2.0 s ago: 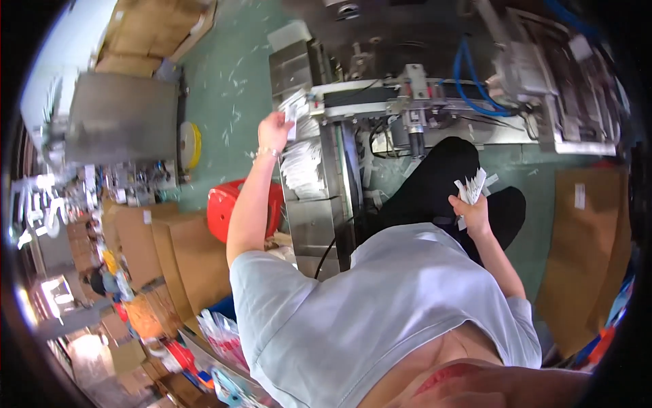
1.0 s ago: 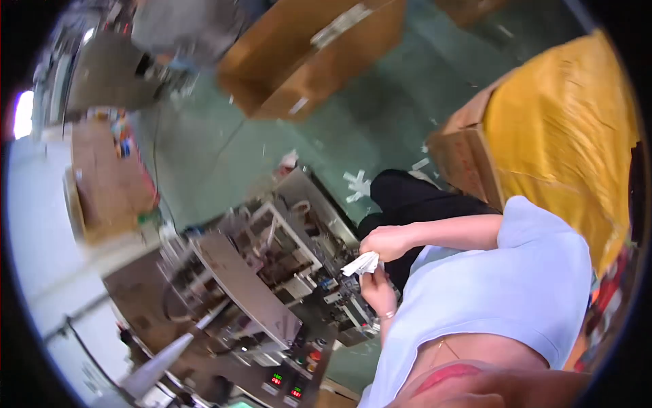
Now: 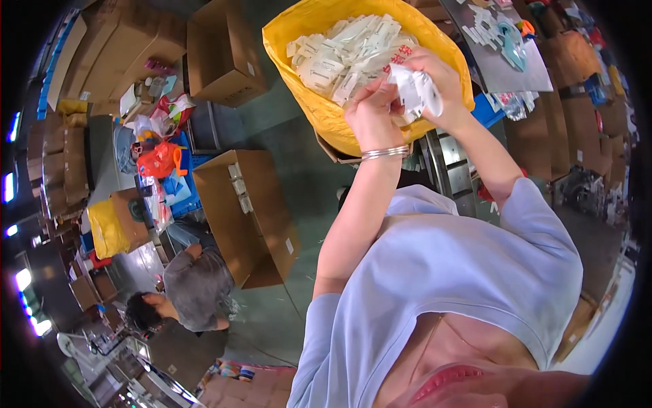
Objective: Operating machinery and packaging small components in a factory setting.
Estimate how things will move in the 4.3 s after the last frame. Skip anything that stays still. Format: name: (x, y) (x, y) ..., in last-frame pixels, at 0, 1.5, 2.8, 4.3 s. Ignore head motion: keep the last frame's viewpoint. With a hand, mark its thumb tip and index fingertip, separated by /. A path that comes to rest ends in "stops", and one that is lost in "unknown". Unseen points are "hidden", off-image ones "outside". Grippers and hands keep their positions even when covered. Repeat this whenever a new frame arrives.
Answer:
bunch of white packets: (416, 92) (388, 77) hidden hidden
left hand: (383, 80)/(385, 74) (373, 53)/(372, 53) (241, 333)/(240, 328) outside
right hand: (399, 92)/(407, 69) (390, 48)/(387, 34) (254, 136)/(250, 138) outside

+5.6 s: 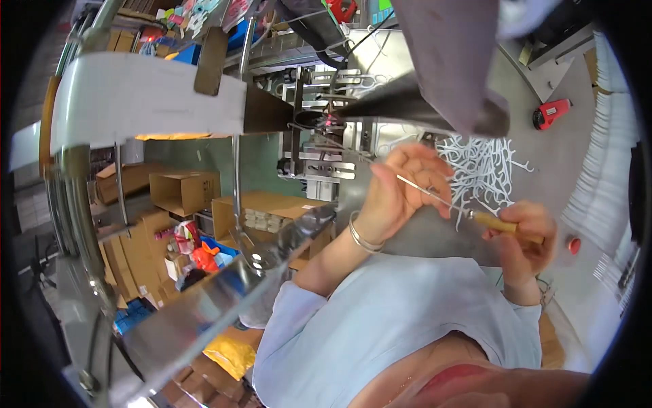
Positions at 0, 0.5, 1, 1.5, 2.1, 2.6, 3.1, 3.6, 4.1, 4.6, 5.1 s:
wooden-handled metal hook tool: (474, 215) (473, 243) hidden hidden hidden hidden hidden hidden (276, 117) (296, 115) (321, 113)
left hand: (368, 148)/(428, 159) (356, 178)/(410, 186) (353, 176)/(354, 166) (337, 120)/(313, 113) (342, 97)/(331, 81) (334, 103)/(331, 95) (328, 104)/(331, 97) (331, 113)/(324, 109) (338, 103)/(332, 99) (316, 107)/(318, 102) (327, 106)/(328, 100)
right hand: (504, 232)/(519, 224) (495, 280)/(531, 291) (368, 211)/(360, 195) (259, 127)/(222, 89) (283, 99)/(235, 59) (243, 85)/(216, 65) (210, 77)/(162, 42) (243, 127)/(145, 77) (246, 86)/(165, 33) (233, 77)/(105, 62) (304, 62)/(257, 14)

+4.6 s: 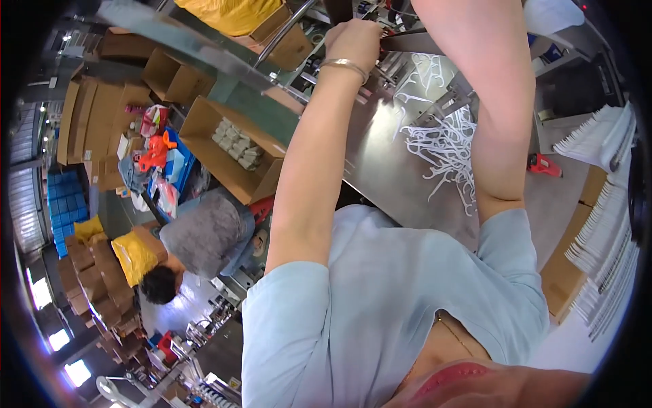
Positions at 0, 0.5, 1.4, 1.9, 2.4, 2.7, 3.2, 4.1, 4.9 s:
wooden-handled metal hook tool: outside outside (566, 210) (552, 273) (526, 153) (434, 63) hidden hidden outside
left hand: (372, 41)/(375, 40) (382, 45)/(384, 43) (448, 158)/(452, 143) (432, 174)/(442, 157) (402, 116)/(401, 104) (384, 78)/(378, 61) (384, 93)/(376, 70) (395, 47)/(378, 26) (379, 43)/(378, 45)

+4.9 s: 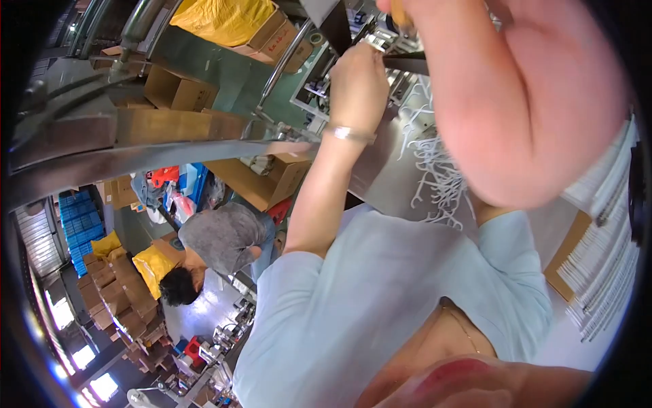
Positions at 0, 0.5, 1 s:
wooden-handled metal hook tool: (402, 26) (523, 95) (542, 157)
left hand: (382, 62)/(381, 64) (425, 164)/(419, 147) (432, 162)/(430, 160)
right hand: (403, 109)/(421, 65) (481, 195)/(550, 196) (472, 229)/(552, 257)

